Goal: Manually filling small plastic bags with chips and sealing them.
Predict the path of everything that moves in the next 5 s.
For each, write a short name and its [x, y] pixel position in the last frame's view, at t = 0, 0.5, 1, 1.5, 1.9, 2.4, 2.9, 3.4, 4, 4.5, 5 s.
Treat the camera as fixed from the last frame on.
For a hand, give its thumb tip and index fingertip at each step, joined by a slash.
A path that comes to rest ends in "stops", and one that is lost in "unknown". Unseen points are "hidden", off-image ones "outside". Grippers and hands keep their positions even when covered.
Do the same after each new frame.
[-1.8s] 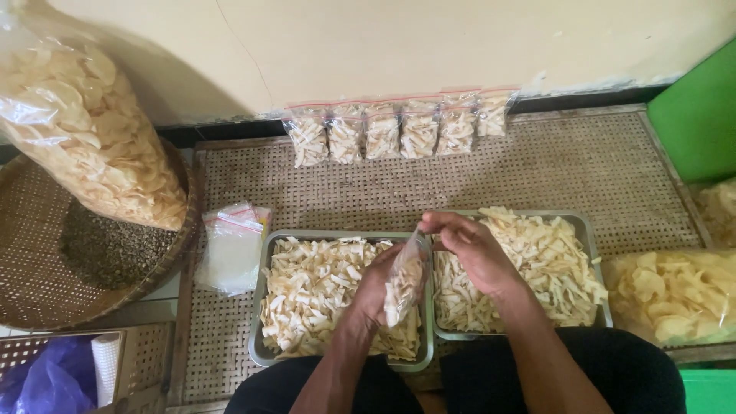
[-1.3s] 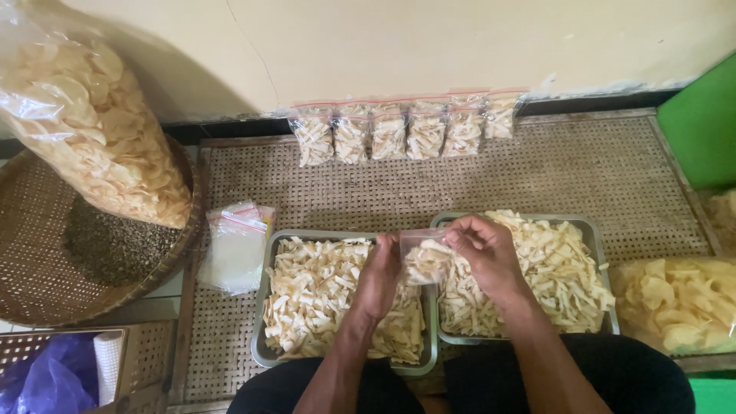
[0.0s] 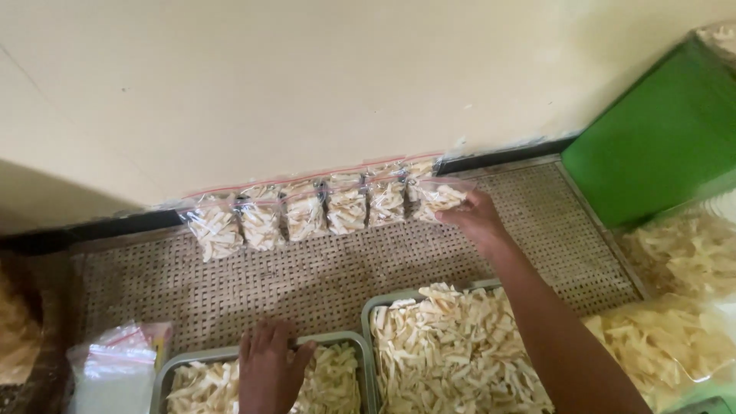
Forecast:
small zip bag filled with chips: [436, 200] [425, 201] [426, 198] [425, 196] [412, 198] stops
left hand: [312, 346]/[293, 338] [315, 343]/[295, 345] [339, 321]/[326, 298] [423, 242]/[416, 215] [402, 261]/[395, 233] [222, 408]/[217, 390] outside [182, 396]/[179, 392] outside outside outside
right hand: [438, 218]/[434, 182] [424, 217]/[423, 188] [432, 205]/[440, 182] [430, 205]/[436, 198] [452, 215]/[463, 198] [432, 274]/[427, 247] [334, 411]/[320, 394] outside/[328, 413] [166, 406]/[157, 402] [138, 376]/[134, 357] [145, 359]/[142, 352]

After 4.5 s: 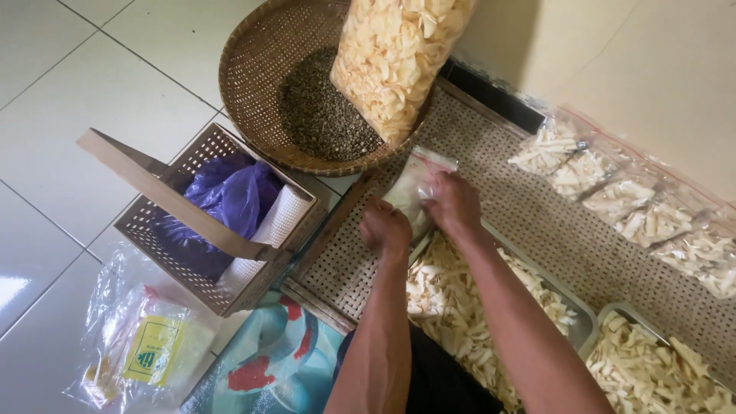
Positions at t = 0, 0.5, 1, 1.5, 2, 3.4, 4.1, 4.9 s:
clear zip bag with red strip: [414, 187] [421, 190] [422, 191] [438, 190] [521, 265] outside outside outside
left hand: [398, 215]/[393, 212] [393, 207]/[392, 202] [392, 199]/[395, 205] [390, 202]/[391, 206] [515, 273]/[526, 241] outside outside outside
right hand: [426, 203]/[434, 189] [438, 196]/[440, 190] [440, 197]/[444, 190] [474, 174]/[472, 172] [549, 286]/[557, 268] outside outside outside

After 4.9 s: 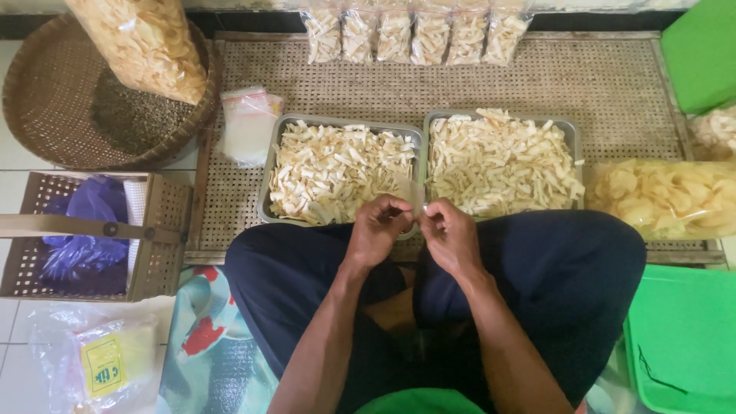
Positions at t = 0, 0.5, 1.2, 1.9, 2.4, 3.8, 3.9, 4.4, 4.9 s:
clear zip bag with red strip: [412, 202] [406, 192] [403, 184] [416, 214] [413, 210] [391, 190] [391, 192] [387, 195] [400, 188]
left hand: [413, 212]/[411, 204] [422, 205]/[417, 204] [419, 198]/[417, 203] [413, 199]/[412, 211] [408, 199]/[409, 212] [400, 206]/[400, 212] stops
right hand: [425, 218]/[426, 214] [424, 221]/[423, 205] [414, 217]/[423, 217] [410, 218]/[419, 214] [428, 199]/[435, 199] [407, 202]/[409, 197] [410, 204]/[410, 204] [406, 210]/[403, 211] [428, 196]/[422, 198]

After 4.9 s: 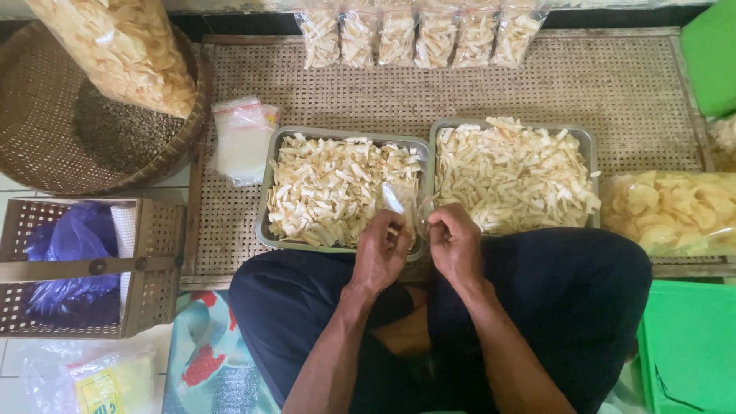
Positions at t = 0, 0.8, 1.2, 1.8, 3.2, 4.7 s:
clear zip bag with red strip: [406, 210] [441, 213] [446, 185] [448, 173] [432, 159] [432, 168]
left hand: [408, 230]/[405, 226] [447, 240]/[465, 176] [459, 204]/[452, 164] [456, 191]/[441, 177] [449, 175]/[437, 138] [454, 186]/[438, 144]
right hand: [436, 218]/[430, 221] [442, 206]/[434, 203] [453, 178]/[449, 175] [457, 162]/[462, 162] [501, 116]/[511, 95] [462, 151]/[454, 142]

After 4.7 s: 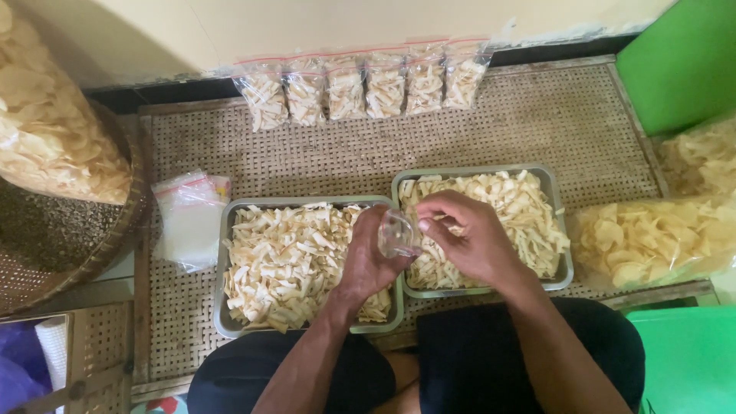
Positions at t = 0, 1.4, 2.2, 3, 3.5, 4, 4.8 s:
clear zip bag with red strip: [398, 236] [394, 237] [381, 227] [391, 231] [387, 230] [382, 227] [391, 232]
pale chip piece: hidden hidden [430, 238] [405, 224] hidden hidden hidden
pale chip piece: hidden hidden hidden hidden hidden [432, 224] [413, 215]
left hand: [424, 253]/[401, 211] [419, 254]/[395, 211] [412, 243]/[380, 202] [414, 251]/[391, 209] [413, 247]/[386, 206] [407, 244]/[382, 204] [410, 254]/[384, 204]
right hand: [426, 224]/[416, 216] [407, 235]/[406, 234] [439, 251]/[430, 240] [412, 215]/[414, 203] [430, 205]/[431, 201] [428, 226]/[430, 219] [415, 218]/[420, 220]

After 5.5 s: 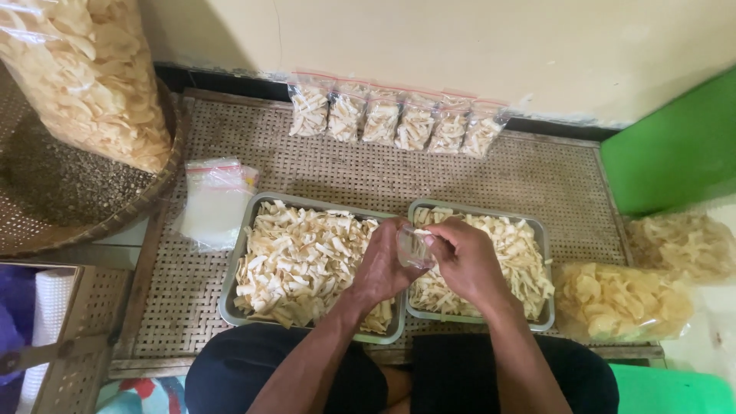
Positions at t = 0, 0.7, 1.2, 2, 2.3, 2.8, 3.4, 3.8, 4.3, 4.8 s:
clear zip bag with red strip: [414, 247] [411, 246] [396, 234] [398, 241] [407, 249] [416, 259] [414, 253] [407, 247] stops
left hand: [430, 266]/[410, 230] [431, 272]/[414, 222] [416, 255]/[393, 213] [423, 260]/[396, 219] [420, 273]/[405, 228] [428, 280]/[415, 241] [428, 277]/[407, 241] [425, 271]/[404, 233] stops
right hand: [431, 239]/[424, 233] [424, 241]/[422, 237] [418, 306]/[414, 270] [447, 273]/[448, 267] [462, 266]/[471, 259] [424, 249]/[427, 243] [442, 318]/[450, 316] [432, 301]/[437, 301] [421, 289]/[420, 270] [424, 286]/[424, 285]

